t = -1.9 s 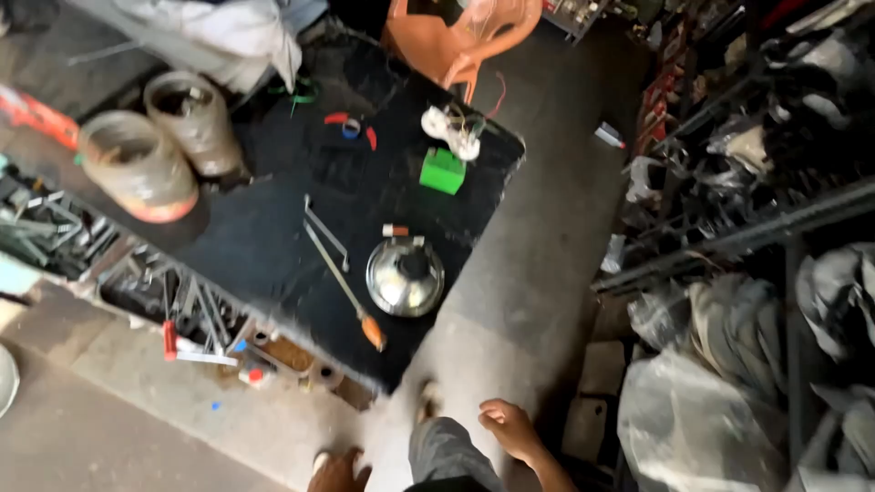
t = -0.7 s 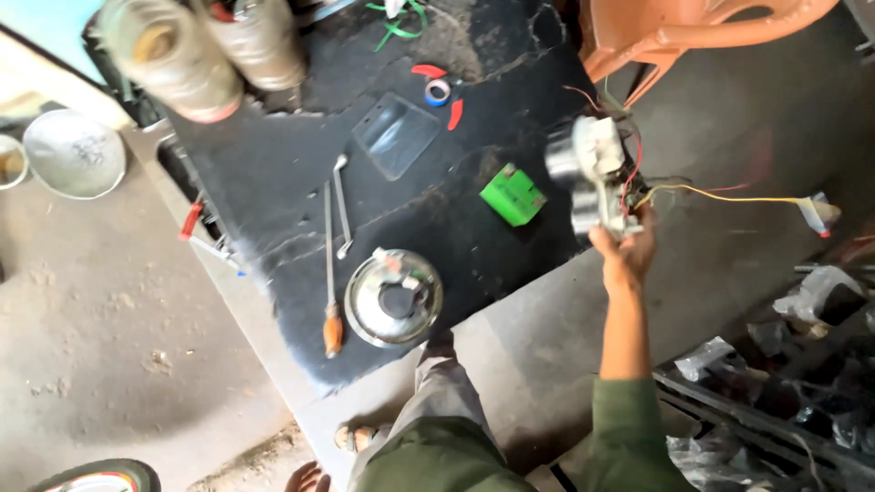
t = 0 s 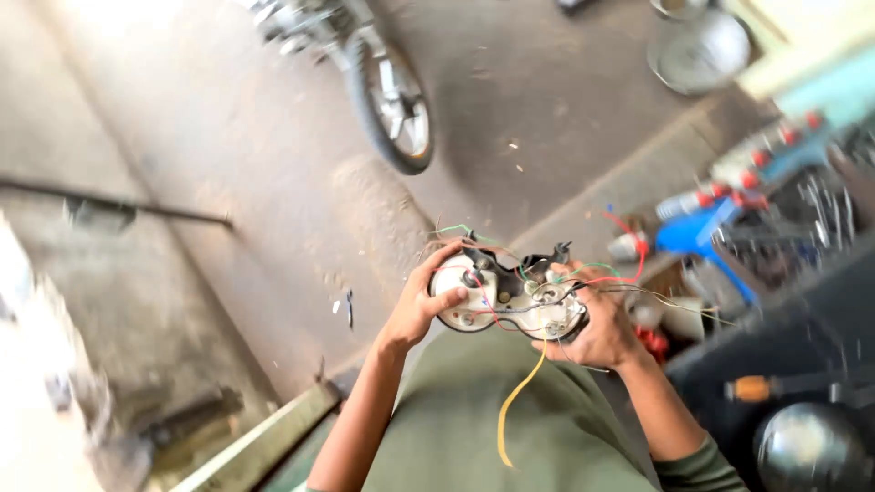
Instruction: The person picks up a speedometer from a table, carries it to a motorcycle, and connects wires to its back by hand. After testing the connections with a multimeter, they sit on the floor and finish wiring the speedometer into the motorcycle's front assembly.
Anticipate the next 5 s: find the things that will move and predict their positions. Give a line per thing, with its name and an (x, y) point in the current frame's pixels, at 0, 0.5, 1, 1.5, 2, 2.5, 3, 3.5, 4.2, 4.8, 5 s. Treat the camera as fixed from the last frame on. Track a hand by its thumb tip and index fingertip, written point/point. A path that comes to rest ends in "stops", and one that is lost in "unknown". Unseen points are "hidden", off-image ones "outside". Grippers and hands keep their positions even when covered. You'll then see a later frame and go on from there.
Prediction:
white twin-dial speedometer with wires: (506, 295) (376, 93) outside outside outside outside outside outside outside outside outside
left hand: (464, 297)/(463, 248) (366, 147)/(352, 127) (326, 34)/(305, 27) outside outside outside outside outside outside (353, 4)/(360, 3) (350, 5)/(358, 5)
right hand: (536, 343)/(558, 271) (436, 148)/(421, 88) (373, 17)/outside outside outside outside outside outside (386, 13)/(388, 18) (395, 5)/(392, 9) outside

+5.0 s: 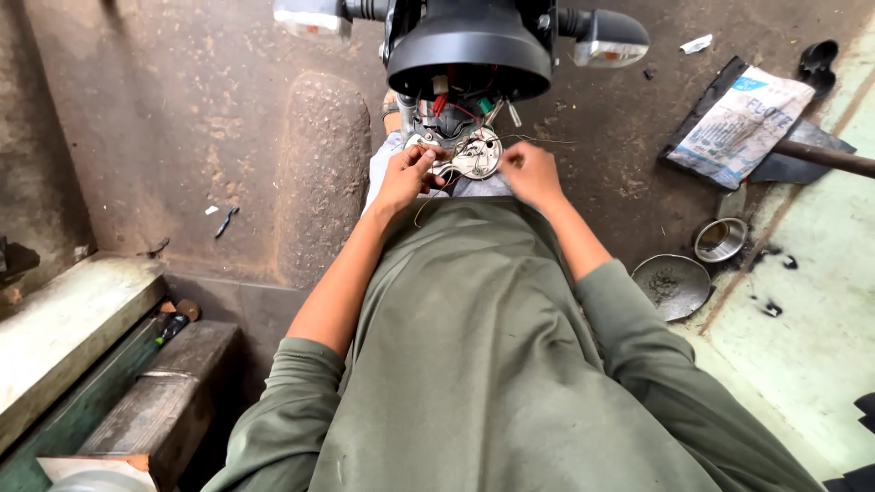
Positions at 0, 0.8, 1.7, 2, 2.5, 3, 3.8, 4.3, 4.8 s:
white twin-dial speedometer with wires: (455, 153) (439, 153) (436, 152) (449, 149) (447, 147) (435, 142) (453, 149) stops
left hand: (432, 151)/(443, 153) (413, 160)/(412, 132) (395, 154)/(400, 159) (427, 117)/(426, 128) (441, 147)/(443, 155) (446, 164)/(452, 155) (413, 137)/(423, 148) (402, 130)/(410, 138) (405, 122)/(417, 132)
right hand: (502, 162)/(505, 155) (458, 151)/(459, 147) (456, 147)/(455, 144) (447, 171)/(446, 164) (484, 157)/(482, 154) (464, 170)/(464, 162) (512, 169)/(513, 170) (503, 181)/(508, 178) (507, 166)/(505, 156)

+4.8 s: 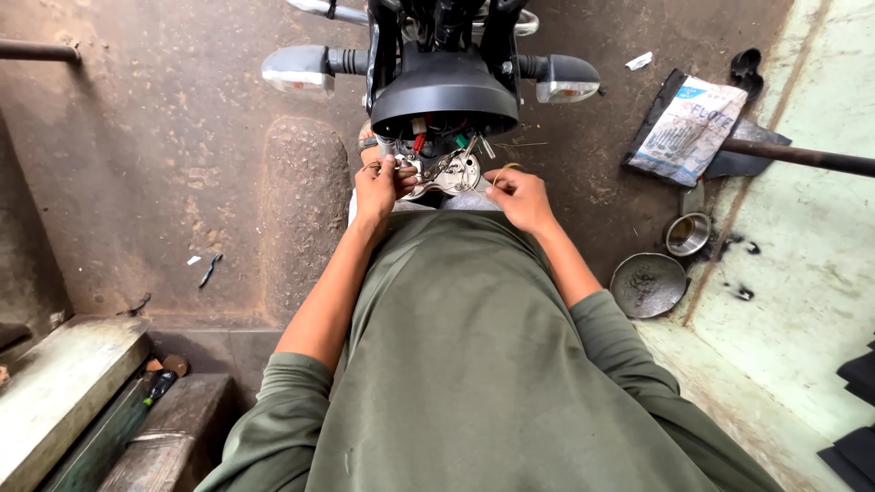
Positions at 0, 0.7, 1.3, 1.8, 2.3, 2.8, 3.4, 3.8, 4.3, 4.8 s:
left hand: (389, 156)/(401, 164) (405, 151)/(415, 162) (405, 138)/(415, 148) (427, 174)/(426, 168) (444, 196)/(441, 183) (425, 176)/(429, 171) (435, 194)/(440, 193) (429, 214)/(438, 213) (428, 186)/(435, 184) (431, 205)/(448, 193)
right hand: (489, 186)/(486, 178) (440, 158)/(443, 165) (439, 211)/(444, 208) (439, 215)/(443, 213) (444, 212)/(437, 210) (461, 178)/(463, 160) (459, 186)/(454, 179) (461, 193)/(457, 180) (478, 191)/(477, 174) (493, 194)/(488, 195)

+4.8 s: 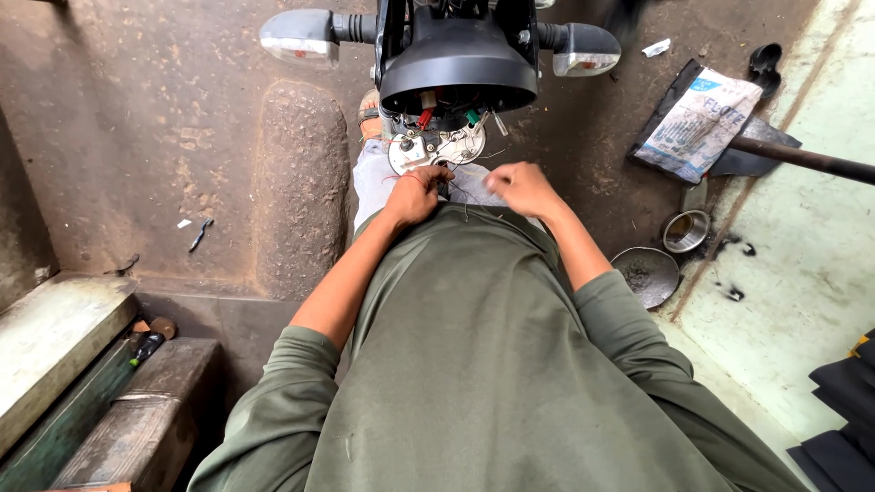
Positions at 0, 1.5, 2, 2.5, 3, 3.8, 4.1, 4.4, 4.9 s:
left hand: (430, 187)/(449, 175) (451, 183)/(449, 175) (456, 179)/(453, 174) (457, 183)/(451, 178) (454, 181)/(453, 177) stops
right hand: (495, 180)/(490, 180) (468, 181)/(462, 176) (450, 134)/(463, 82) (442, 158)/(449, 134) (487, 162)/(484, 149) (485, 84)/(486, 87) (477, 103)/(477, 91) (466, 142)/(475, 126) (505, 162)/(506, 148)

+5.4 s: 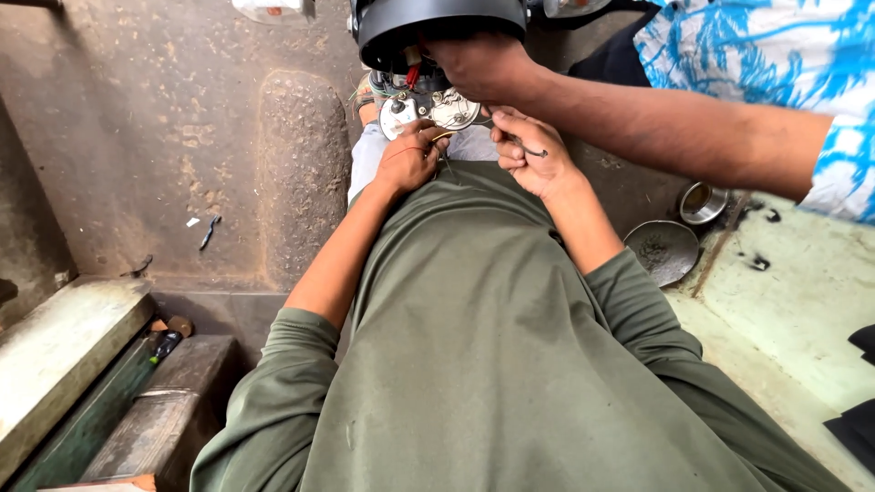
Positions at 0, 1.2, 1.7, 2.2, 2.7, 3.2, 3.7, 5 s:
black motorcycle harness wire: (530, 150) hidden hidden (525, 107) (519, 113) (507, 110) (495, 106) (487, 113)
left hand: (444, 142)/(447, 132) (440, 130)/(439, 127) (438, 131)/(437, 126) (442, 127)/(438, 124) (443, 125)/(440, 122) (443, 124)/(439, 120) (443, 122)/(439, 117) (455, 119)/(450, 102)
right hand: (501, 116)/(494, 115) (511, 123)/(496, 110) (500, 126)/(491, 117) (509, 119)/(495, 119) (504, 125)/(489, 121) (537, 125)/(495, 140) (514, 153)/(494, 146) (486, 124)/(477, 109)

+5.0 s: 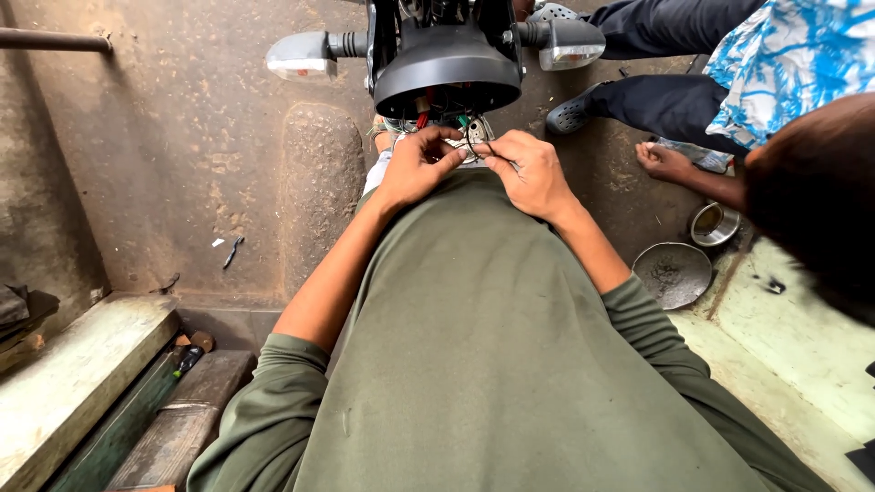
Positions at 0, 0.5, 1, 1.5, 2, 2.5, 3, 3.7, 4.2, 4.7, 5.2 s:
white twin-dial speedometer with wires: (448, 138) (449, 140) (448, 145) (449, 130) (446, 135) (440, 137) (437, 138) (448, 148) (450, 147) (454, 150) (455, 155)
black motorcycle harness wire: (489, 150) (472, 144) (478, 142) (472, 145) (470, 148) (470, 139) (481, 138) hidden hidden (466, 136) (465, 140)
left hand: (462, 154)/(457, 138) (454, 163)/(455, 144) (469, 149)/(469, 131) (466, 148)/(466, 144) (465, 149)/(467, 153) (465, 140)/(467, 142) (473, 143)/(475, 141) (446, 133)/(450, 134) (431, 128)/(437, 128) (445, 133)/(445, 119) (455, 141)/(447, 118)
right hand: (489, 160)/(481, 147) (484, 151)/(479, 142) (477, 154)/(478, 147) (472, 154)/(478, 143) (474, 151)/(478, 143) (472, 146)/(480, 140) (487, 134)/(483, 139) (505, 125)/(500, 128) (474, 149)/(469, 124) (471, 145)/(471, 137) (471, 150)/(468, 142)

